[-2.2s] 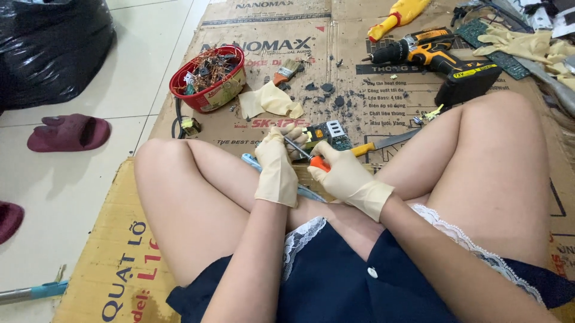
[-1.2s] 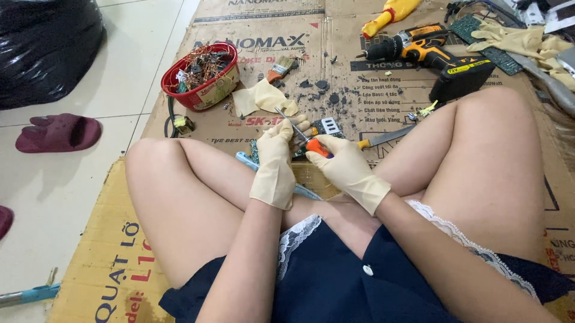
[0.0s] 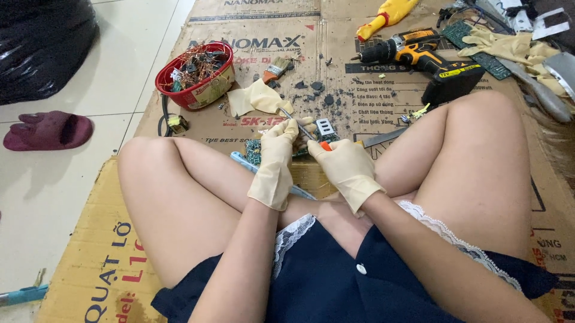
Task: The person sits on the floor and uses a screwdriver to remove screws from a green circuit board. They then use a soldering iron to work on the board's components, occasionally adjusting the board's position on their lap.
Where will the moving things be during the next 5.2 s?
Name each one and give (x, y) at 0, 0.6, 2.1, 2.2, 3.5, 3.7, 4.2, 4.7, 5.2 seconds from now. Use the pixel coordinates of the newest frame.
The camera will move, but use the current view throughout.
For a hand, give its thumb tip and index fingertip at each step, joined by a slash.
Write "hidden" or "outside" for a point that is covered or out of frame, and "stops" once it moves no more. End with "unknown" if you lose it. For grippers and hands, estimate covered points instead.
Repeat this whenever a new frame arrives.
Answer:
orange and blue screwdriver: (322, 144) (316, 146) (324, 155) (324, 156) (286, 140) (296, 135) (297, 136) (308, 137) (334, 135)
green circuit board with transformer: (300, 144) (300, 144) (300, 144) (300, 144) (300, 144) (300, 144) (300, 144) (300, 144) (289, 157)
left hand: (294, 119)/(301, 120) (286, 117)/(294, 118) (301, 126)/(305, 131) (310, 127)/(311, 134) (264, 100)/(255, 108) (269, 92)/(265, 100) (280, 99)/(274, 97) (299, 104)/(300, 109) (290, 126)/(288, 134)
right hand: (308, 143)/(322, 167) (304, 149)/(319, 168) (317, 154)/(320, 148) (318, 156)/(322, 147) (288, 146)/(293, 154) (295, 136)/(304, 139) (294, 138)/(295, 151) (307, 139)/(306, 152) (330, 140)/(336, 135)

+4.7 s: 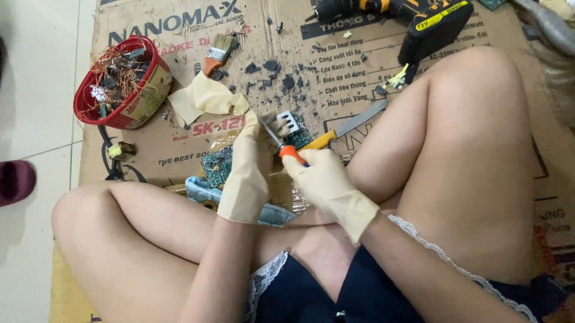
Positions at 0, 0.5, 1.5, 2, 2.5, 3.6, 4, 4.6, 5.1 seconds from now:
orange and blue screwdriver: (287, 151) (318, 139) (302, 120) (294, 115) (298, 149) (297, 134) (304, 142) (314, 144) (292, 146)
green circuit board with transformer: (265, 146) (272, 151) (273, 165) (274, 164) (273, 171) stops
left hand: (266, 109)/(269, 115) (264, 117)/(265, 126) (265, 121)/(266, 132) (267, 123)/(268, 134) (270, 127)/(271, 138) (270, 130)/(272, 141) (267, 128)/(270, 140) (268, 127)/(268, 138) (270, 134)/(273, 143)
right hand: (285, 156)/(288, 169) (314, 149)/(321, 136) (307, 119)/(321, 136) (298, 114)/(312, 121) (293, 149)/(309, 164) (297, 133)/(294, 150) (302, 146)/(312, 155) (313, 147)/(333, 153) (295, 145)/(307, 156)

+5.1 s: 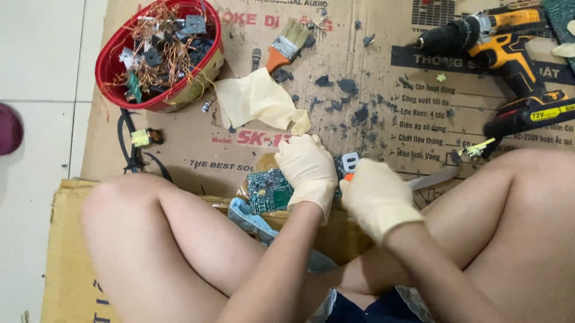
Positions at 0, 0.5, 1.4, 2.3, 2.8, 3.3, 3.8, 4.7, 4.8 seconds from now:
orange and blue screwdriver: (349, 178) (352, 182) (354, 188) (358, 189) (354, 190) (378, 185) (384, 198) (424, 245) (421, 226)
green circuit board with transformer: (304, 183) (306, 180) (309, 181) (315, 176) (310, 178) (316, 175) (314, 175) (326, 171) (326, 181)
left hand: (314, 140)/(313, 149) (316, 138)/(315, 145) (319, 139)/(316, 146) (324, 135)/(323, 145) (325, 140)/(313, 133) (320, 137)/(318, 133) (318, 135)/(315, 135) (342, 183)/(327, 148) (343, 190)/(335, 157)
right hand: (354, 181)/(362, 193) (347, 184)/(354, 198) (347, 187)/(348, 200) (347, 191)/(363, 196) (352, 198)/(354, 198) (366, 187)/(365, 194) (363, 187)/(370, 211) (410, 205)/(402, 204) (405, 192)/(401, 189)

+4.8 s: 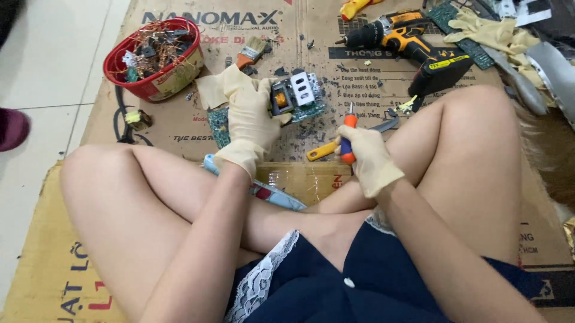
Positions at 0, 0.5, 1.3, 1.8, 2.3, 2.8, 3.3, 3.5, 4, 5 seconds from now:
orange and blue screwdriver: (349, 131) (349, 97) stops
green circuit board with transformer: (271, 109) (289, 119) (284, 114) (278, 119) (279, 122) (298, 92) (289, 95) (287, 99) (280, 104) (281, 100)
left hand: (288, 123)/(273, 81) (308, 133)/(305, 91) (201, 83)/(208, 95) (172, 97)/(207, 101) (183, 90)/(210, 89) (209, 77)/(235, 97) (293, 91)/(287, 90) (292, 96)/(282, 97) (269, 84)/(265, 94) (288, 94)/(283, 97)
right hand: (340, 127)/(339, 130) (314, 105)/(329, 102) (324, 97)/(335, 89) (328, 95)/(330, 97) (325, 97)/(325, 102) (354, 97)/(342, 101) (338, 109)/(334, 126) (328, 101)/(326, 126) (338, 94)/(330, 112) (299, 112)/(300, 128)

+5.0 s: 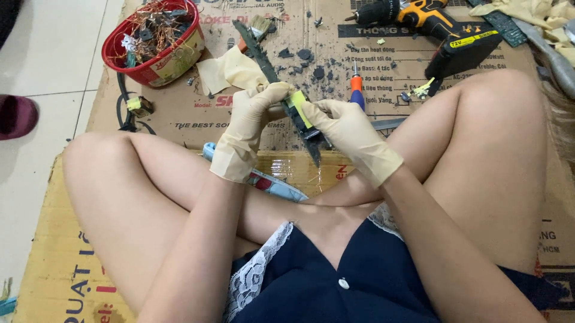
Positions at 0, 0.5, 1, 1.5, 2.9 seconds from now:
green circuit board with transformer: (282, 92) (254, 95) (292, 90) (283, 102) (296, 93)
left hand: (289, 86)/(285, 88) (227, 78)/(243, 59) (234, 71)/(258, 87) (291, 132)/(294, 126) (244, 110)/(266, 108)
right hand: (301, 105)/(304, 123) (314, 120)/(297, 129) (318, 138)/(303, 130) (308, 141)/(296, 136) (312, 141)/(298, 138)

